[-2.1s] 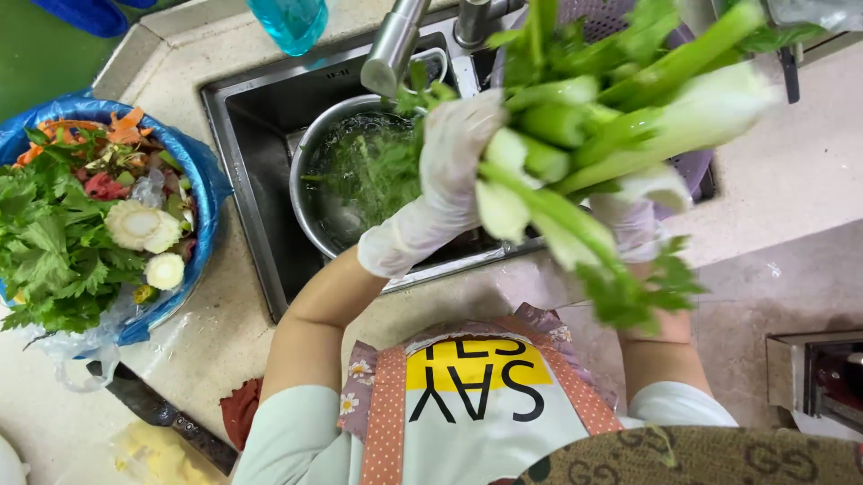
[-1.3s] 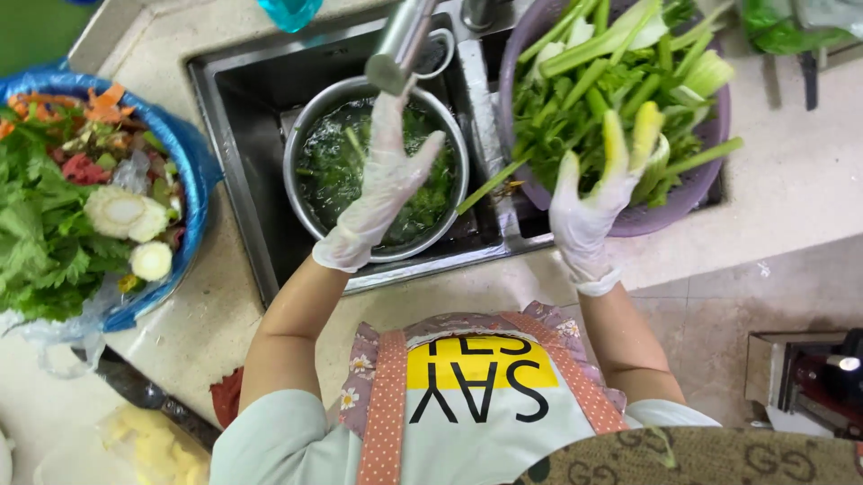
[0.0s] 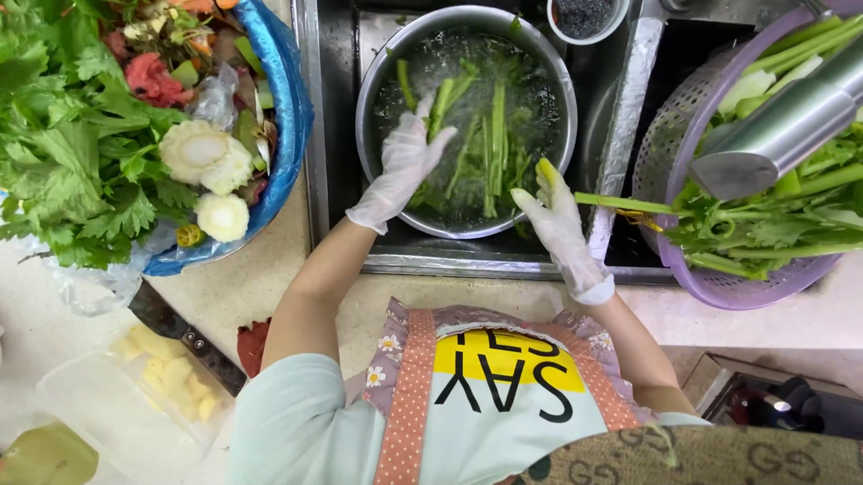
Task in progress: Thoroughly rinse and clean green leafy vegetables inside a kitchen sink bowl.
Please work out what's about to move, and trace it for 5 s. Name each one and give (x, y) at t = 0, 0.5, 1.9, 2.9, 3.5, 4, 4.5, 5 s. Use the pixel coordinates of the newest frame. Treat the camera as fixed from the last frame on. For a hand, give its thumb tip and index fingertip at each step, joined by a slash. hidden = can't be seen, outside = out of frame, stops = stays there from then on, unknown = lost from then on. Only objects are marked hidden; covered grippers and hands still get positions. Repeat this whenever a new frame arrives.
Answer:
bunch of leafy celery stalks: (479, 135) (510, 131) (504, 126) (516, 116) (478, 105) (488, 102) (740, 104) (814, 105)
left hand: (455, 140)/(430, 116) (484, 169)/(466, 153) (434, 142)/(429, 93) (505, 190)/(518, 144) (424, 132)/(442, 77) (435, 176)/(436, 135) (626, 212)/(636, 137) (758, 118)/(763, 55)
right hand: (517, 193)/(544, 163) (671, 209)/(648, 177) (607, 221)/(573, 223) (642, 166)/(642, 146) (492, 128)/(538, 86) (513, 106)/(515, 75) (827, 139)/(844, 83) outside

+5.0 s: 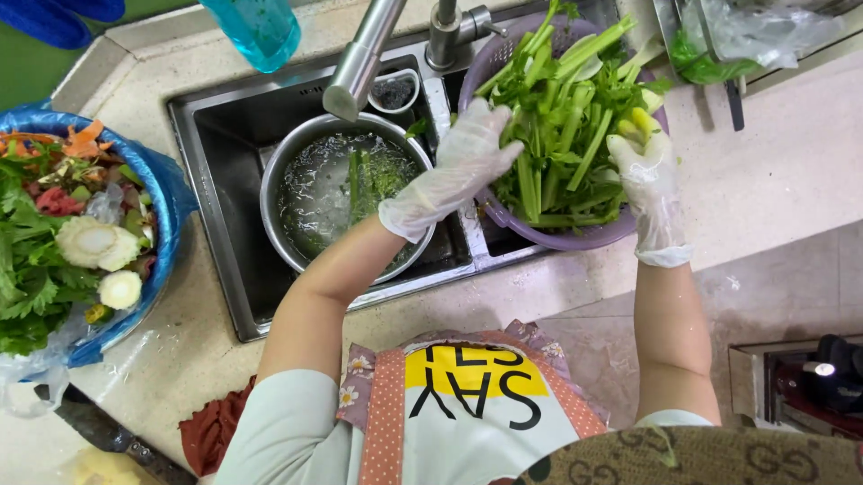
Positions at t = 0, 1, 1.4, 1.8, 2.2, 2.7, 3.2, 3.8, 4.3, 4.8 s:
bunch of leafy celery stalks: (564, 128) (558, 161) (558, 161) (558, 161) (558, 161) (558, 161) (558, 161) hidden hidden hidden
small bunch of celery stalks: (371, 182) (371, 182) (371, 182) (366, 220) (376, 196) (374, 203) (390, 169) (432, 138) (416, 155) (416, 155)
right hand: (610, 140)/(622, 110) (415, 237)/(411, 222) (373, 220)/(387, 172) (366, 245)/(369, 234) (413, 173)/(416, 153) (371, 216)/(383, 210) (409, 176)/(415, 161) (502, 175)/(506, 140) (356, 210)/(354, 182) (391, 257)/(408, 260)

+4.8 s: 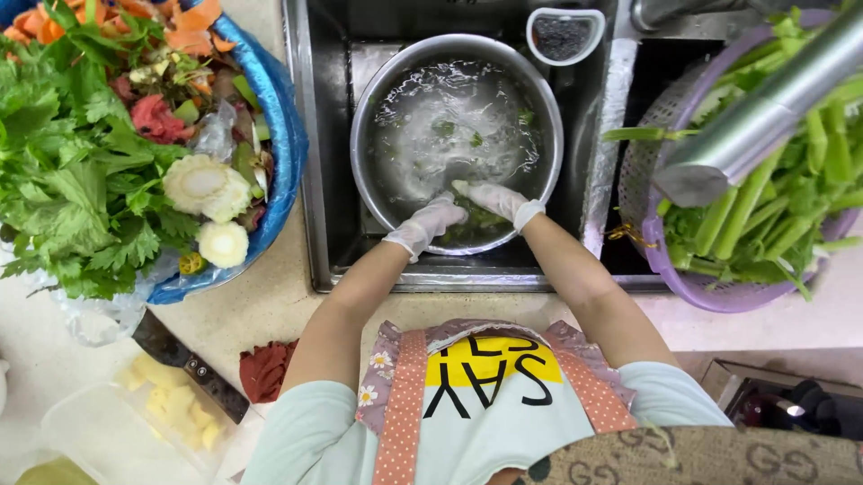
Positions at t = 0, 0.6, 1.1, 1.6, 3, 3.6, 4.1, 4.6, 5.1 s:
round stainless steel bowl: (457, 143) (457, 143) (453, 125) (444, 130) (409, 102) (443, 114) (441, 96) stops
handful of celery stalks and leaves: hidden hidden hidden hidden hidden hidden (733, 57) (751, 70) (728, 89)
left hand: (461, 214)/(457, 201) (420, 169)/(376, 122) (385, 171)/(374, 172) (388, 151)/(382, 143) (374, 159)/(375, 158) (362, 150)/(358, 133) (364, 152)/(357, 141) (370, 152)/(331, 116) (367, 152)/(333, 105)
right hand: (457, 188)/(469, 193) (687, 167)/(711, 139) (648, 104)/(666, 91) (766, 207)/(802, 205) outside outside (671, 103)/(801, 25) (700, 123)/(802, 71) (681, 143)/(808, 107)

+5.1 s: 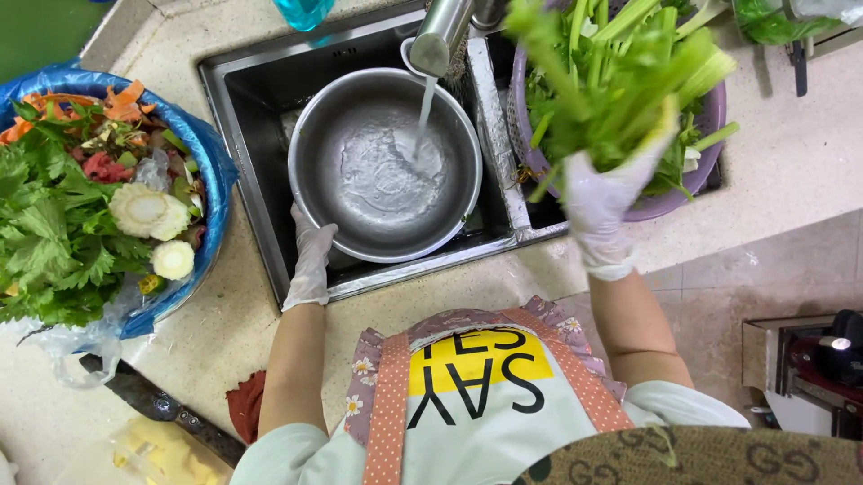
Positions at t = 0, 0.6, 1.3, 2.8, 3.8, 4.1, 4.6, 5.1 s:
round stainless steel bowl: (386, 164) (388, 164) (377, 166) (396, 174) (384, 194) stops
handful of celery stalks and leaves: (600, 94) (381, 191) stops
celery stalk with pale base: hidden hidden hidden hidden (502, 128) (443, 142) (447, 149) (426, 144)
left hand: (335, 227)/(297, 195) (335, 224)/(298, 192) (323, 219)/(271, 198) (459, 265)/(480, 256) (479, 171)/(468, 128) (438, 166)/(430, 154) (447, 171)/(441, 161) (424, 152)/(423, 142)
right hand: (572, 149)/(655, 92) (568, 133)/(615, 88) (596, 126)/(710, 88) (432, 135)/(439, 103) (503, 128)/(504, 114) (437, 138)/(433, 139) (452, 129)/(440, 135) (450, 183)/(437, 172)

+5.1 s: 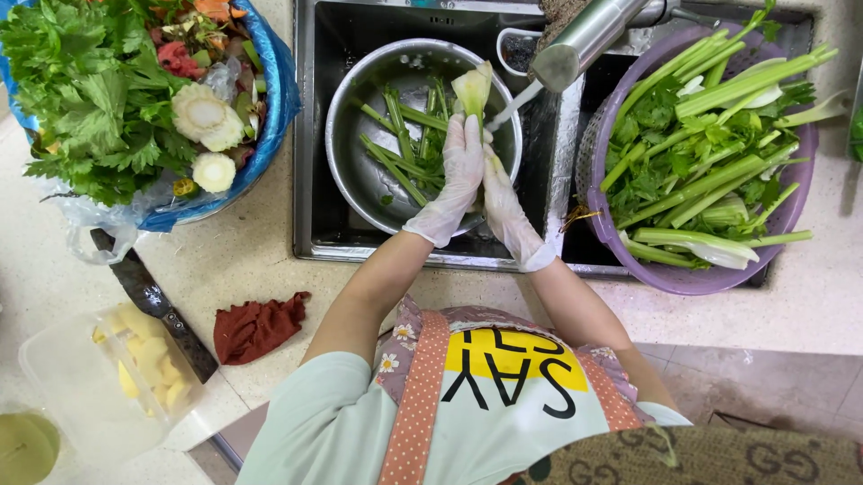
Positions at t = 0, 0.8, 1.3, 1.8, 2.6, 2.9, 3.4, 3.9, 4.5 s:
round stainless steel bowl: (423, 137) (423, 137) (423, 137) (424, 157) (437, 151) (438, 143) stops
handful of celery stalks and leaves: (409, 141) (409, 141) (409, 141) (409, 141) (409, 141) (423, 149) (431, 154) (448, 136) (459, 141)
celery stalk with pale base: (476, 115) (478, 139) (489, 118) (467, 140) (466, 143) (496, 140) (478, 131) hidden hidden
left hand: (475, 119)/(476, 110) (469, 93)/(475, 102) (485, 123)/(485, 111) (362, 157)/(325, 132) (371, 151)/(344, 115) (456, 166)/(439, 125) (463, 160)/(453, 151) (448, 104)/(451, 104) (417, 138)/(391, 108)
right hand: (490, 156)/(480, 143) (492, 174)/(489, 166) (499, 164)/(499, 160) (479, 135)/(484, 121) (482, 175)/(486, 164) (500, 191)/(506, 186) (466, 193)/(487, 165) (476, 154)/(478, 144) (515, 133)/(516, 115)

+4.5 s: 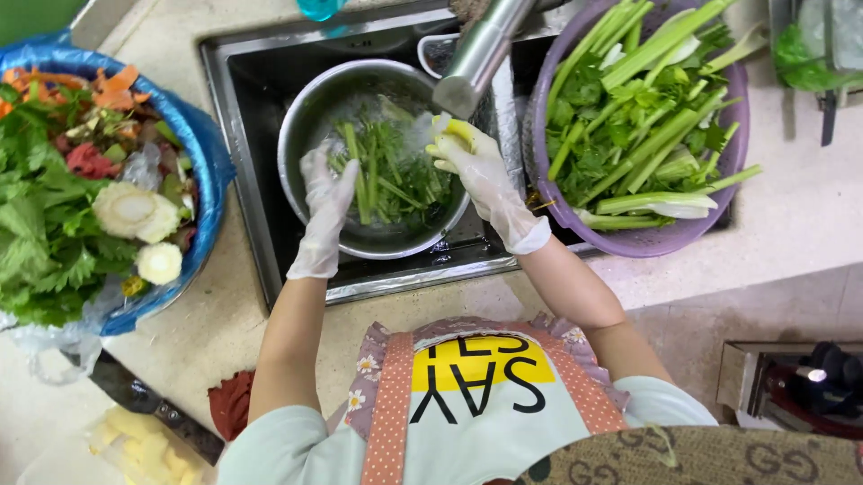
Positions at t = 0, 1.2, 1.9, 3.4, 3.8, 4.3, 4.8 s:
round stainless steel bowl: (378, 159) (404, 149) (403, 147) (380, 144) (372, 148) (381, 155) (383, 149)
leafy celery bunch: (647, 141) (703, 128) (488, 144) (379, 160) stops
leafy celery bunch: hidden hidden (641, 105) (641, 105) (627, 119) (623, 104) (623, 95)
left hand: (356, 163)/(323, 139) (320, 154)/(302, 113) (328, 153)/(310, 107) (438, 182)/(437, 155) (450, 218)/(444, 191) (446, 215)/(453, 201) (448, 221)/(455, 204)
right hand: (445, 141)/(443, 121) (693, 131)/(785, 131) (501, 155)/(586, 93) (641, 101)/(702, 95) (603, 147)/(650, 158) (587, 85)/(630, 89) (587, 102)/(612, 106)

